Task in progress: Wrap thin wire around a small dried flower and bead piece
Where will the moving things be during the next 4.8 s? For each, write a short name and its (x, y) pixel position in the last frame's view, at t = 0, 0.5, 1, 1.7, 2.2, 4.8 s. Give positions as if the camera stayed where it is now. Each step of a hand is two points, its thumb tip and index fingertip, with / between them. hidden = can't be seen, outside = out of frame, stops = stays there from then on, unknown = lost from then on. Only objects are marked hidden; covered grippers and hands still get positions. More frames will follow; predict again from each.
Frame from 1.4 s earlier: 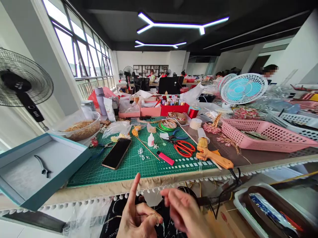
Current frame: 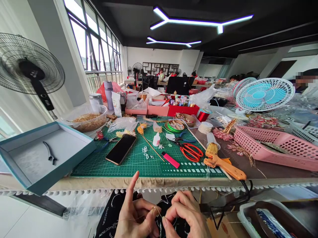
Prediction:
thin gold wire with clear bead piece: (157, 209) (157, 210) (157, 211) (158, 212) (159, 221) (153, 191)
left hand: (157, 205)/(134, 175) (158, 205)/(134, 176) (157, 206)/(134, 176) (158, 209)/(135, 177) (155, 216)/(145, 184) (154, 189)/(154, 198)
right hand: (165, 213)/(170, 226) (166, 215)/(170, 226) (167, 216)/(171, 230) (167, 217)/(170, 229) (159, 210)/(159, 217) unknown

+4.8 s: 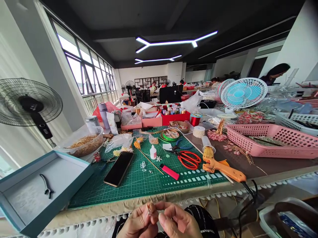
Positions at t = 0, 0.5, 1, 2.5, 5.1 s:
thin gold wire with clear bead piece: (150, 212) (155, 216) (153, 224) outside (165, 235)
left hand: (150, 209)/(153, 220) (153, 211)/(153, 226) (157, 217)/(156, 222) outside/(161, 237) (162, 229)/(149, 228)

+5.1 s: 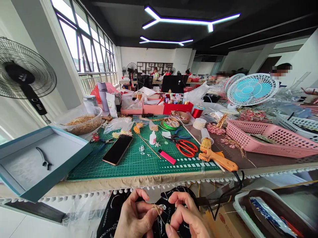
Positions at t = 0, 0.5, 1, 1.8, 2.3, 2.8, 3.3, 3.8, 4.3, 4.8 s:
thin gold wire with clear bead piece: (161, 208) (162, 208) (162, 213) (170, 231) (162, 220) (162, 217) (172, 228) (171, 230) (167, 226) (162, 216)
left hand: (160, 203)/(146, 201) (160, 204)/(145, 201) (167, 209)/(146, 202) (173, 228)/(156, 201) (167, 215)/(145, 193) (168, 215)/(142, 190) (171, 215)/(144, 184) (170, 217)/(144, 182) (169, 218)/(140, 178) (159, 207)/(137, 177)

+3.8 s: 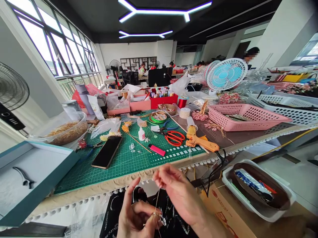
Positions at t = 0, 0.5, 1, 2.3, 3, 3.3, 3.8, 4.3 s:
thin gold wire with clear bead piece: (160, 218) (157, 215) (153, 207) (150, 209) (157, 214) (159, 213) (157, 213) (162, 216)
left hand: (159, 207)/(135, 179) (159, 207)/(133, 176) (149, 200)/(129, 176) (149, 204)/(129, 182) (152, 211)/(136, 179) (154, 211)/(137, 178) (153, 213)/(137, 179) (156, 213)/(139, 179)
right hand: (162, 170)/(164, 178) (156, 186)/(157, 195) (163, 209)/(164, 216) (158, 205)/(158, 212) (152, 199)/(155, 201) (153, 195)/(156, 199) (155, 219)/(154, 207) (155, 175)/(158, 183)

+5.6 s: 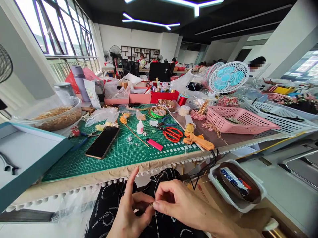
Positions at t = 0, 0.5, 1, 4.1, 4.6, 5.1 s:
thin gold wire with clear bead piece: (154, 206) (158, 213) (160, 216) (127, 140) (124, 142) (141, 144)
left hand: (154, 204)/(133, 168) (157, 207)/(134, 170) (159, 209)/(135, 169) (125, 141)/(127, 140) (120, 146)/(123, 140) (138, 141)/(141, 143)
right hand: (154, 202)/(161, 207) (155, 204)/(148, 194) (155, 186)/(157, 193) unknown

